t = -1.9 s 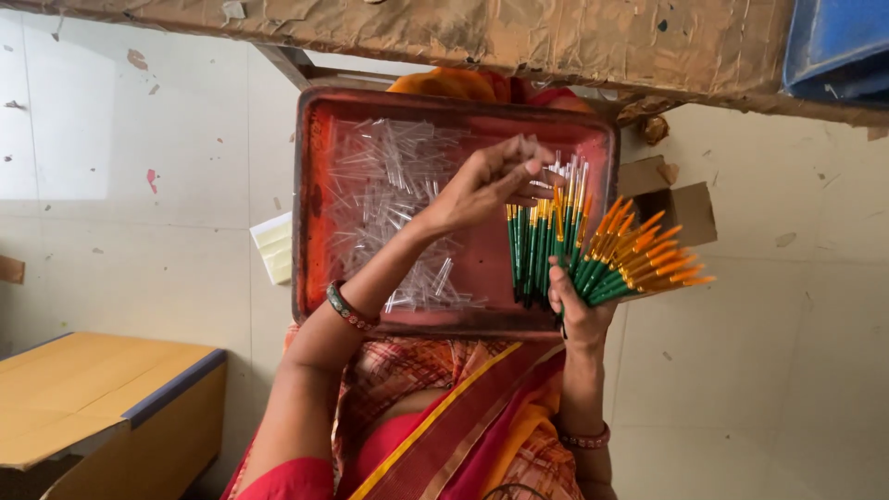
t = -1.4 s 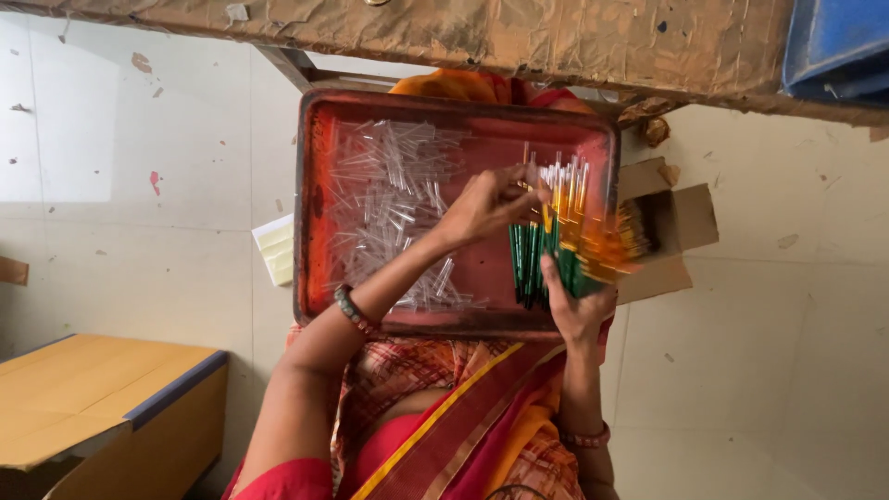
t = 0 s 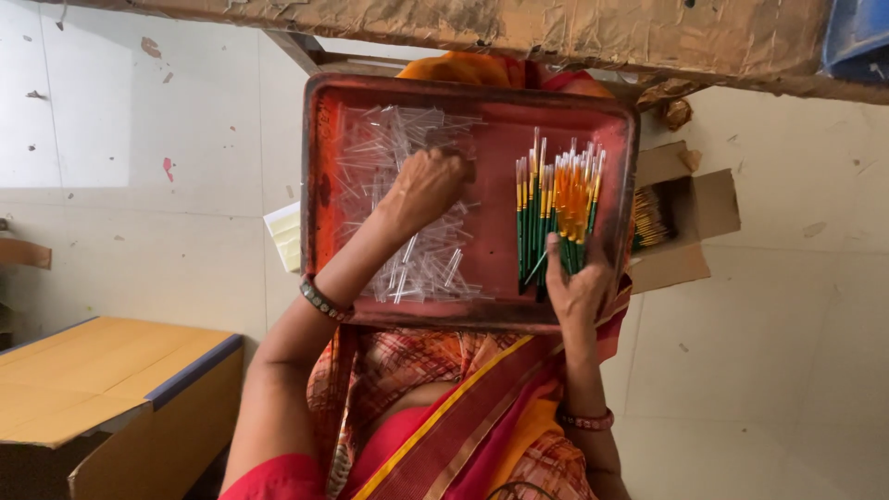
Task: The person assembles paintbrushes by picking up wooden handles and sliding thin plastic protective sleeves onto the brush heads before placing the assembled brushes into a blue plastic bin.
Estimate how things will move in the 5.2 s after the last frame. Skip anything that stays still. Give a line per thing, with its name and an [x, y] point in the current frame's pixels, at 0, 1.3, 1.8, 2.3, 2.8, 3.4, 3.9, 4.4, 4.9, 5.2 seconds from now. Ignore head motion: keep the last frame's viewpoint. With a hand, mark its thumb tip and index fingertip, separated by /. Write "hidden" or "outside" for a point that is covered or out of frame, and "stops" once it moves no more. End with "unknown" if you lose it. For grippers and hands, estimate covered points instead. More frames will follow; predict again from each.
bunch of green paintbrushes with orange bristles: [572, 222] [614, 250] [604, 230] [613, 256] [585, 221] [623, 244] [586, 233] [618, 221] [630, 220] [624, 227]
left hand: [464, 177]/[469, 175] [544, 175]/[552, 179] [530, 184]/[523, 161] [532, 123]/[537, 127] [530, 176]/[529, 147] [545, 139]/[562, 145] [521, 176]/[508, 177] [450, 165]/[450, 162] [455, 167]/[455, 163] [516, 178]/[507, 164]
right hand: [553, 240]/[568, 240] [554, 261]/[556, 251] [562, 242]/[561, 241] [551, 267]/[558, 261] [560, 237]/[581, 227] [558, 256]/[567, 246] [559, 231]/[610, 213] [575, 230]/[577, 233] [573, 232]/[564, 223] [566, 239]/[566, 228]

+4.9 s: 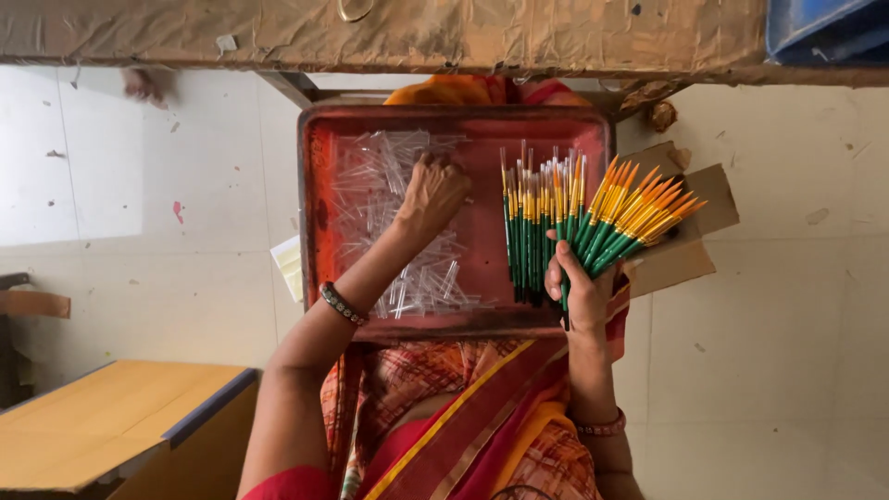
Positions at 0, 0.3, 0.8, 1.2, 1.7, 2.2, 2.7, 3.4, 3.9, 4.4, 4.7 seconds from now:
bunch of green paintbrushes with orange bristles: [615, 226] [610, 234] [607, 261] [584, 255] [621, 241] [611, 249] [620, 240] [613, 255] [634, 232] [622, 232] [611, 240]
left hand: [448, 190]/[448, 186] [504, 195]/[495, 183] [504, 144]/[524, 144] [533, 186]/[535, 185] [535, 188]/[540, 179] [546, 200]/[549, 200] [535, 210]/[537, 197] [546, 201]/[540, 209] [452, 248]/[434, 231] [465, 233]/[466, 236] [506, 205]/[500, 199]
right hand: [562, 243]/[553, 235] [555, 249]/[555, 239] [543, 272]/[557, 257] [540, 257]/[551, 254] [566, 252]/[564, 246] [554, 261]/[559, 250] [573, 250]/[573, 235] [555, 266]/[563, 254] [594, 243]/[601, 233] [573, 240]/[568, 227] [559, 252]/[553, 242]

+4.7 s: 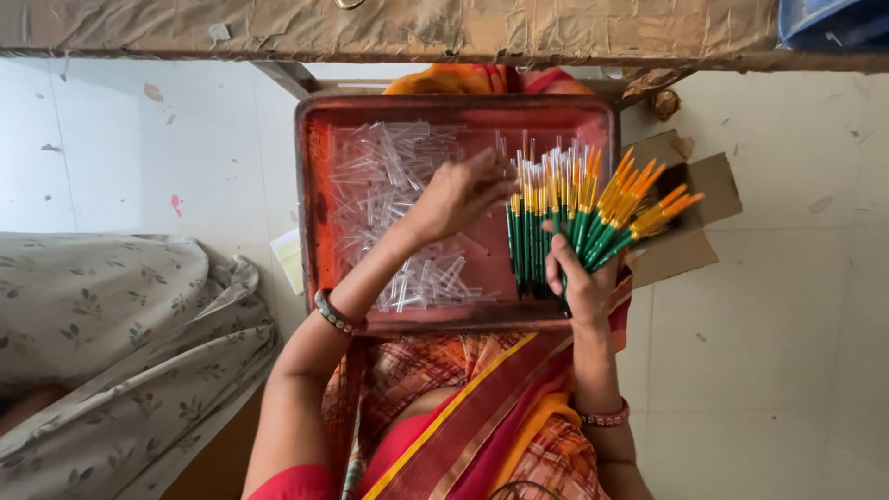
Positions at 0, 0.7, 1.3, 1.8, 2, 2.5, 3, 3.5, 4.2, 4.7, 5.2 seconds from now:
bunch of green paintbrushes with orange bristles: [615, 222] [603, 230] [616, 231] [603, 230] [585, 213] [613, 238] [574, 220] [607, 221] [598, 230] [616, 206] [605, 236]
clear plastic sleeve: hidden hidden hidden hidden hidden hidden hidden hidden hidden [469, 175] [519, 143]
left hand: [507, 188]/[501, 182] [534, 172]/[543, 163] [527, 148]/[542, 148] [541, 180]/[547, 180] [529, 190]/[524, 163] [522, 150]/[544, 147] [531, 201]/[522, 191] [524, 180]/[512, 171] [542, 186]/[529, 192] [486, 185]/[462, 189] [515, 146]/[535, 142]
right hand: [562, 236]/[556, 225] [553, 243]/[552, 240] [559, 246]/[561, 238] [552, 241]/[553, 236] [559, 225]/[571, 217] [559, 253]/[563, 245] [555, 236]/[563, 233] [564, 234]/[552, 224] [551, 245]/[555, 235] [584, 227]/[573, 222] [548, 256]/[555, 246]

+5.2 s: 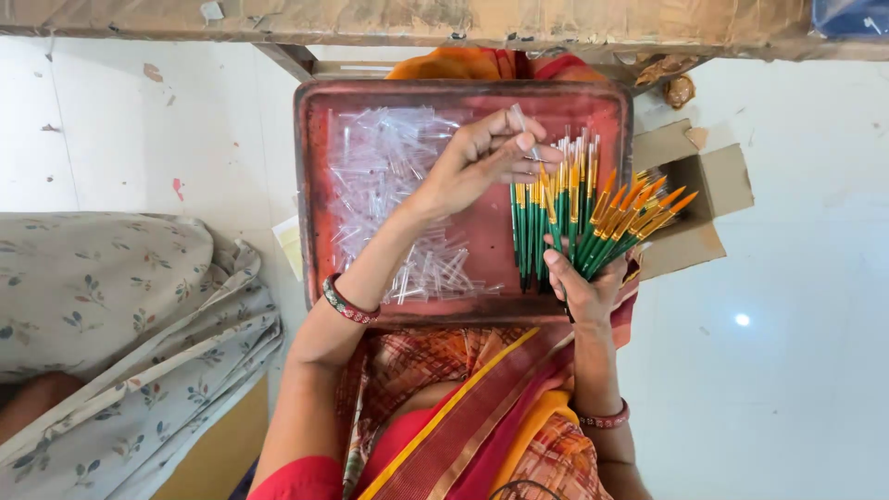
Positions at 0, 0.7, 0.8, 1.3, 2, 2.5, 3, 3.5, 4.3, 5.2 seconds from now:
bunch of green paintbrushes with orange bristles: [613, 231] [606, 200] [606, 201] [606, 199] [616, 198] [611, 227] [596, 194] [628, 202] [622, 199] [577, 204]
clear plastic sleeve: hidden hidden hidden hidden [489, 166] [523, 122] hidden hidden hidden hidden
left hand: [522, 139]/[542, 134] [488, 129]/[486, 131] [490, 131]/[487, 135] [472, 137]/[451, 133] [462, 167]/[464, 165] [519, 132]/[540, 120] [508, 149]/[495, 141] [493, 129]/[488, 135] [479, 149]/[484, 142] [541, 163]/[544, 147]
right hand: [554, 251]/[562, 241] [579, 210]/[599, 201] [579, 212]/[594, 200] [578, 211]/[590, 201] [576, 219]/[560, 214] [560, 244]/[560, 240] [580, 217]/[581, 212] [593, 218]/[579, 207] [586, 223]/[570, 214] [552, 222]/[560, 211]

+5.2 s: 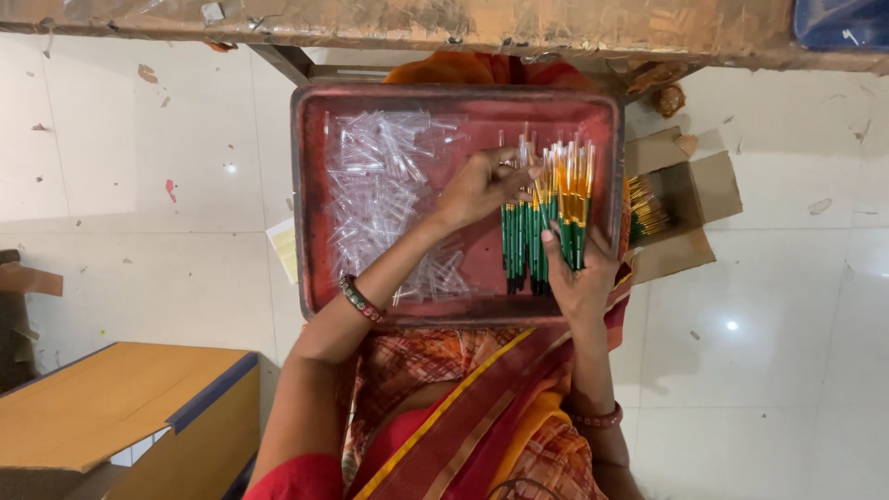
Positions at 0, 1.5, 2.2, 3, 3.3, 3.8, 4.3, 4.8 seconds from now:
bunch of green paintbrushes with orange bristles: [572, 215] [575, 204] [597, 205] [592, 235] [568, 220] [587, 233] [587, 227] [576, 214]
clear plastic sleeve: hidden hidden hidden hidden hidden [531, 152] [543, 177] hidden
left hand: [537, 174]/[540, 159] [434, 172]/[431, 166] [440, 170]/[449, 161] [507, 144]/[528, 139] [531, 172]/[536, 150] [525, 162]/[545, 150] [541, 186]/[555, 177] [532, 183]/[539, 146]
right hand: [548, 232]/[555, 221] [556, 225]/[560, 211] [570, 225]/[556, 212] [545, 257]/[543, 250] [545, 230]/[553, 230] [553, 253]/[545, 244] [550, 244]/[544, 236] [563, 241]/[551, 227]

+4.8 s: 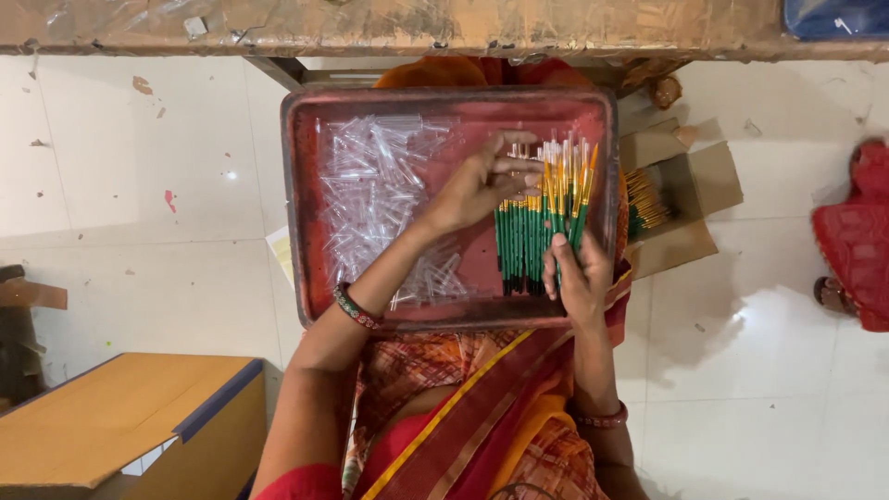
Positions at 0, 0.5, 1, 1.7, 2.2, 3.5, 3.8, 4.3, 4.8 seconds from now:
bunch of green paintbrushes with orange bristles: [572, 211] [578, 230] [610, 208] [564, 221] [573, 224] [559, 222] [607, 200] [543, 219] [544, 224]
clear plastic sleeve: hidden hidden hidden hidden hidden hidden hidden [523, 153] [537, 183]
left hand: [527, 181]/[533, 143] [523, 148]/[540, 154] [436, 202]/[427, 188] [512, 171]/[512, 156] [521, 161]/[543, 156] [537, 192]/[532, 184] [457, 242]/[449, 226] [515, 160]/[522, 139] [531, 180]/[543, 179]
right hand: [559, 238]/[548, 225] [547, 252]/[541, 243] [580, 224]/[593, 208] [546, 239]/[535, 230] [545, 247]/[536, 236] [544, 235]/[534, 228] [580, 217]/[593, 196] [543, 248]/[530, 239] [541, 246]/[530, 234]

